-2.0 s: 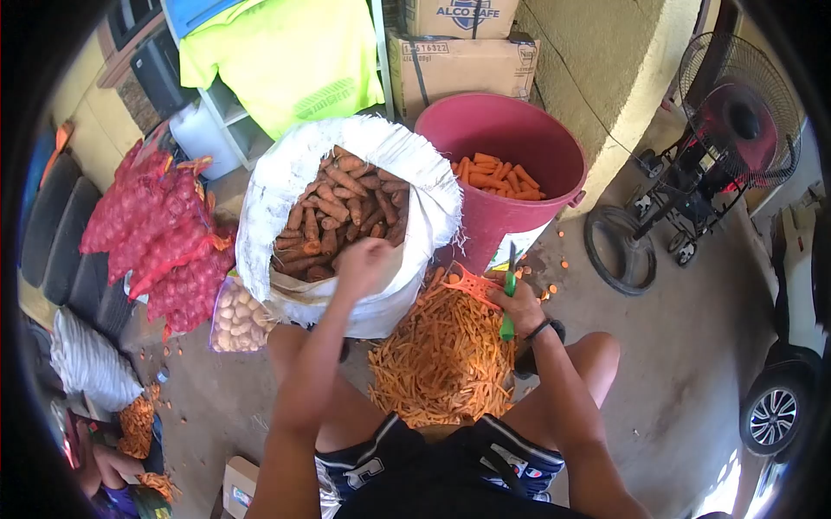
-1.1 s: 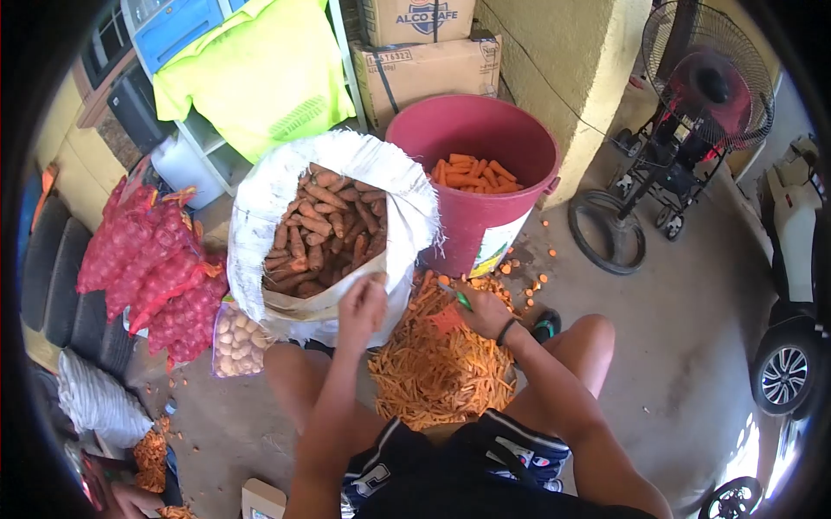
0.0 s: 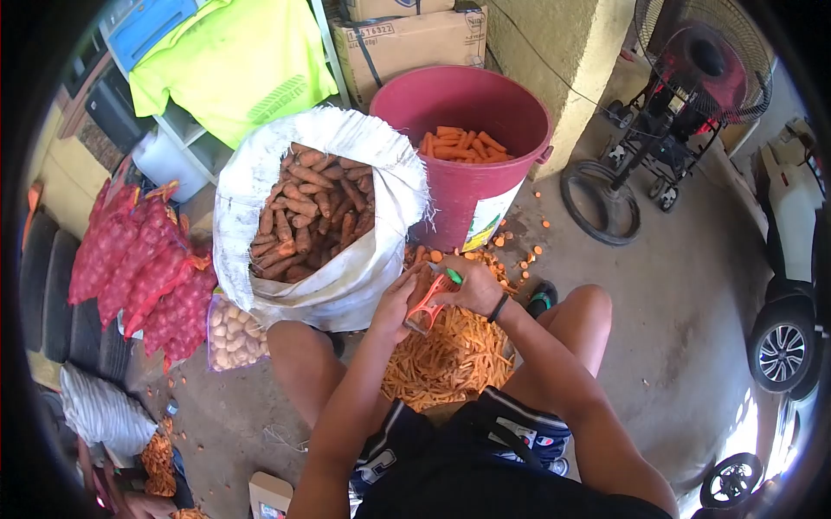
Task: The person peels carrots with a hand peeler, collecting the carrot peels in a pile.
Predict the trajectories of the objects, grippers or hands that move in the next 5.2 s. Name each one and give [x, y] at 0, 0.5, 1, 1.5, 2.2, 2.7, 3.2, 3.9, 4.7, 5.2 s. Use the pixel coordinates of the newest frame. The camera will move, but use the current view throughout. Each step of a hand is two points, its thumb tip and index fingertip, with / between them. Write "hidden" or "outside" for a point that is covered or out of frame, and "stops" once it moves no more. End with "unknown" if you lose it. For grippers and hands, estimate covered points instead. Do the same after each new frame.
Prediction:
orange hand peeler: [426, 308] [426, 308] [425, 300] [443, 276] [427, 307] [432, 301] [442, 280] [425, 316] [456, 279] [437, 297]
green-handled knife: [452, 275] [447, 280] [449, 277] [470, 255] [451, 287] [456, 278] [468, 264] [450, 294] [473, 259] [451, 275]
carrot: [419, 288] [415, 296] [413, 305] [414, 311] [414, 298] [416, 305] [412, 313] [412, 302] [404, 275] [417, 273]
left hand: [413, 276]/[424, 266] [416, 275]/[427, 266] [409, 281]/[421, 273] [418, 285]/[427, 279] [415, 277]/[425, 269] [416, 278]/[430, 276] [416, 283]/[428, 281] [412, 273]/[424, 273] [379, 239]/[397, 226] [431, 271]/[431, 270]
right hand: [434, 303]/[435, 267] [434, 297]/[438, 265] [428, 297]/[440, 266] [449, 273]/[464, 248] [432, 299]/[445, 268] [435, 293]/[448, 262] [446, 283]/[462, 249] [430, 306]/[444, 271] [464, 270]/[472, 249] [448, 284]/[450, 272]

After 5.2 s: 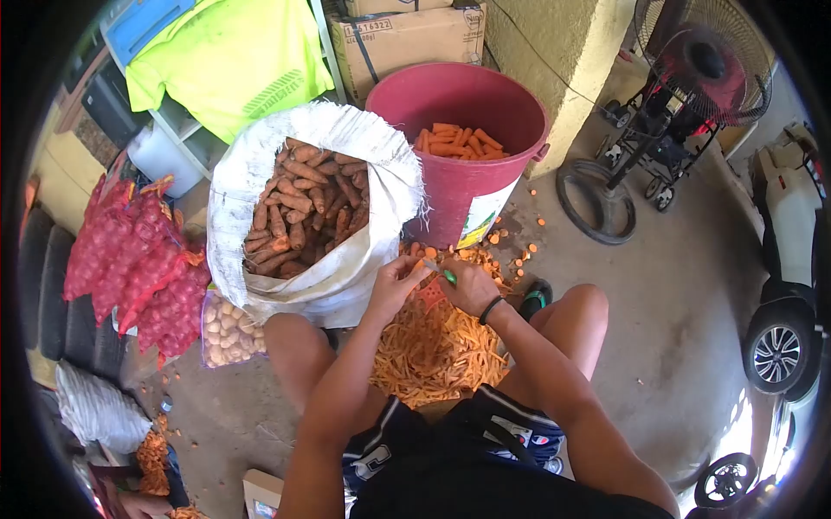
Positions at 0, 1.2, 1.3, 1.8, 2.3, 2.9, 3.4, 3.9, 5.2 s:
orange hand peeler: [431, 295] [452, 333] [451, 336] [444, 329] [441, 269] [434, 285] [428, 282] [449, 237] [430, 265]
green-handled knife: [445, 272] [455, 308] [453, 309] [446, 302] [452, 240] [446, 264] [454, 257] [483, 220] [461, 247]
carrot: [412, 270] [450, 119] hidden hidden hidden hidden hidden hidden hidden
carrot: hidden hidden hidden [305, 235] [384, 253] [416, 257] [396, 274] [404, 292] [400, 297]
left hand: [425, 268]/[425, 267] [310, 222]/[297, 214] [303, 230]/[285, 223] [301, 232]/[299, 234] [383, 244]/[389, 239] [425, 258]/[420, 255] [392, 255]/[398, 243] [402, 271]/[415, 263] [403, 271]/[416, 265]
right hand: [443, 281]/[444, 269] [452, 321]/[452, 304] [451, 325]/[453, 309] [443, 318]/[446, 303] [447, 255]/[450, 239] [443, 271]/[447, 254] [435, 284]/[444, 256] [452, 242]/[463, 218] [438, 263]/[449, 240]

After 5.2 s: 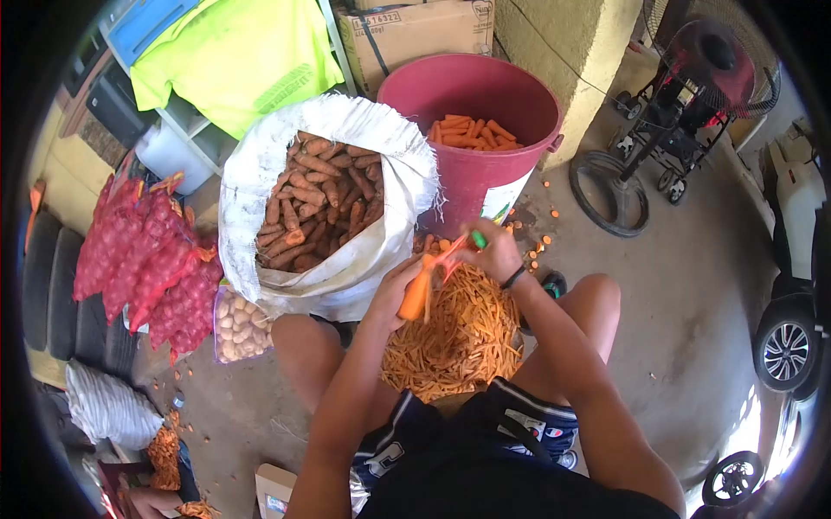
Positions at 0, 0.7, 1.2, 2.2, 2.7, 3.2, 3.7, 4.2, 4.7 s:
orange hand peeler: [447, 257] [447, 259] [428, 296] [431, 293] [435, 287] [441, 273] [456, 249] [470, 244] [461, 284]
green-handled knife: [478, 239] [479, 241] [456, 269] [459, 270] [462, 264] [468, 253] [486, 232] [494, 225] [476, 260]
left hand: [419, 263]/[432, 257] [413, 259]/[428, 257] [417, 257]/[431, 255] [417, 253]/[435, 253] [420, 260]/[436, 261] [423, 261]/[434, 262] [422, 264]/[436, 266] [432, 273]/[440, 272] [427, 287]/[437, 260]
right hand: [454, 255]/[465, 231] [452, 264]/[463, 234] [442, 283]/[447, 256] [439, 287]/[450, 259] [440, 284]/[446, 256] [449, 270]/[456, 245] [461, 246]/[478, 223] [477, 239]/[490, 222] [469, 262]/[472, 255]

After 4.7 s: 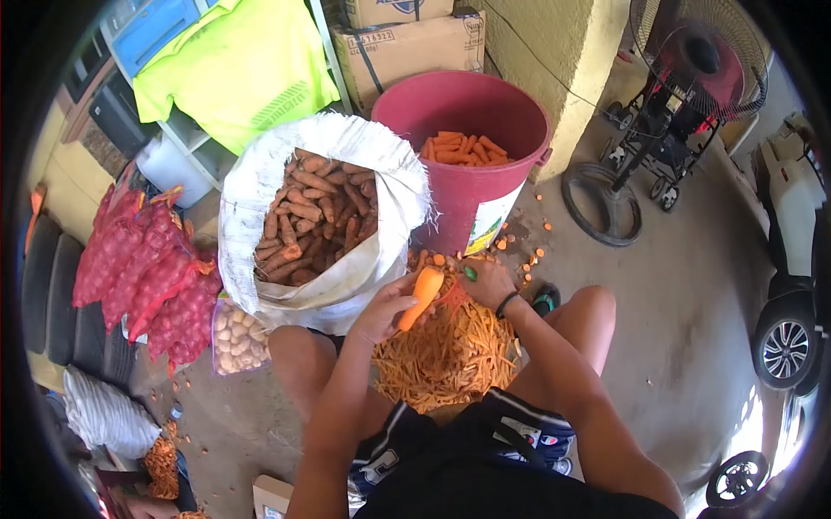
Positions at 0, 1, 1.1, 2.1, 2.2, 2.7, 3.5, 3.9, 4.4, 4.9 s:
orange hand peeler: [453, 296] [460, 347] [462, 351] [469, 352] [469, 351] [466, 345] [437, 305] [449, 312] [416, 307] [427, 293]
green-handled knife: [467, 272] hidden hidden [459, 327] [459, 328] [455, 321] [446, 279] [453, 283] [442, 279] [456, 269]
carrot: hidden hidden hidden hidden hidden [321, 231] [409, 276] [418, 279] [410, 292] [405, 298]
left hand: [418, 299]/[428, 273] [430, 295]/[429, 286] [428, 293]/[429, 292] [339, 230]/[333, 225] [332, 234]/[324, 231] [332, 229]/[321, 232] [424, 278]/[417, 271] [431, 282]/[426, 276] [408, 275]/[416, 266] [405, 274]/[415, 267]
right hand: [461, 275]/[463, 268] [459, 327]/[473, 327] [461, 333]/[476, 333] [458, 339]/[463, 329] [459, 340]/[464, 330] [455, 334]/[458, 322] [437, 283]/[443, 276] [446, 296]/[452, 286] [428, 298]/[431, 271] [438, 284]/[446, 258]

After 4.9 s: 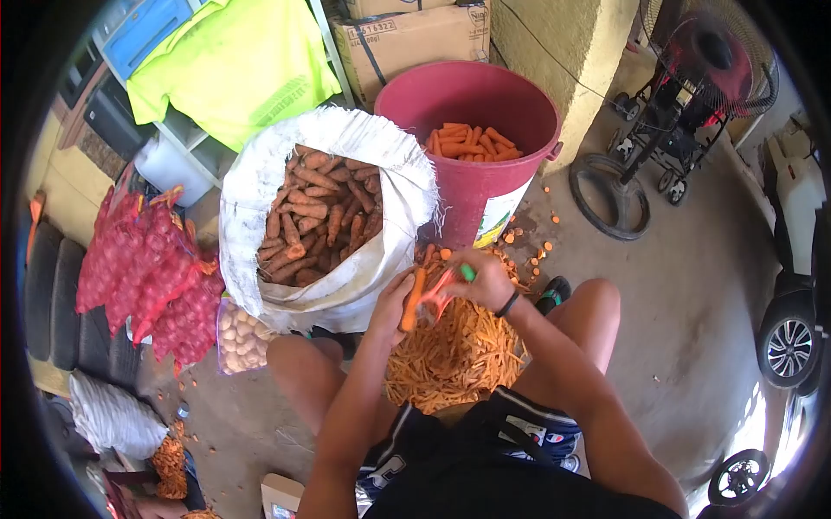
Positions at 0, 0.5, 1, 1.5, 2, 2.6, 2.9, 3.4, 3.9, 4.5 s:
orange hand peeler: [436, 296] [434, 303] [432, 304] [444, 278] [454, 266] [438, 308] [461, 263] [440, 308] [441, 305] [467, 260]
green-handled knife: [466, 270] [463, 280] [459, 281] [472, 256] [483, 249] [467, 286] [494, 248] [466, 287] [466, 285] [495, 242]
left hand: [413, 275]/[423, 267] [411, 275]/[421, 267] [416, 276]/[425, 268] [418, 279]/[430, 274] [421, 274]/[435, 272] [422, 270]/[434, 267] [423, 277]/[435, 275] [421, 276]/[433, 276] [423, 278]/[438, 280] [417, 269]/[435, 268]
right hand: [447, 286]/[455, 259] [445, 291]/[453, 264] [440, 298]/[446, 272] [452, 276]/[461, 249] [460, 267]/[473, 243] [449, 295]/[460, 267] [467, 262]/[483, 242] [449, 299]/[457, 270] [443, 302]/[452, 274] [478, 255]/[492, 239]

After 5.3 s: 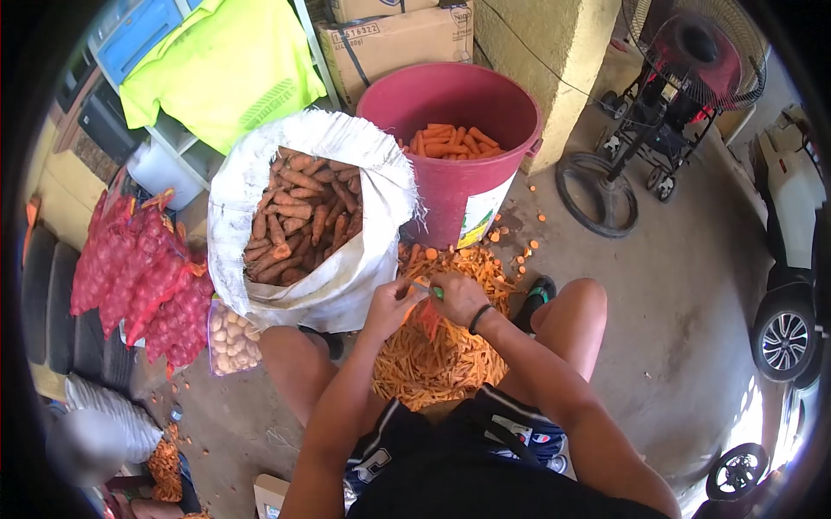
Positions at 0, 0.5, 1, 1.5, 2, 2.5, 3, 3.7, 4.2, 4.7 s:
orange hand peeler: [427, 317] [460, 341] [453, 347] [446, 345] [438, 303] [442, 310] [417, 300] [423, 292] [415, 309] [426, 281]
green-handled knife: [435, 291] [455, 318] [445, 322] [442, 319] [450, 276] [449, 281] [443, 276] [451, 272] [439, 286] [449, 262]
carrot: [409, 291] [414, 255] hidden hidden hidden hidden hidden hidden hidden hidden
carrot: hidden hidden hidden [285, 235] [385, 272] [415, 283] [404, 299] [397, 296] [402, 297] [404, 304]
left hand: [423, 294]/[421, 290] [408, 241]/[424, 254] [294, 265]/[292, 251] [297, 237]/[289, 227] [385, 250]/[390, 244] [428, 285]/[426, 282] [402, 271]/[409, 265] [395, 270]/[407, 264] [399, 271]/[413, 269] [400, 280]/[410, 273]
right hand: [435, 294]/[438, 286] [457, 327]/[466, 323] [448, 331]/[453, 323] [438, 331]/[441, 321] [444, 283]/[450, 274] [444, 293]/[447, 282] [428, 293]/[432, 267] [432, 290]/[437, 265] [425, 295]/[429, 270] [435, 277]/[444, 254]

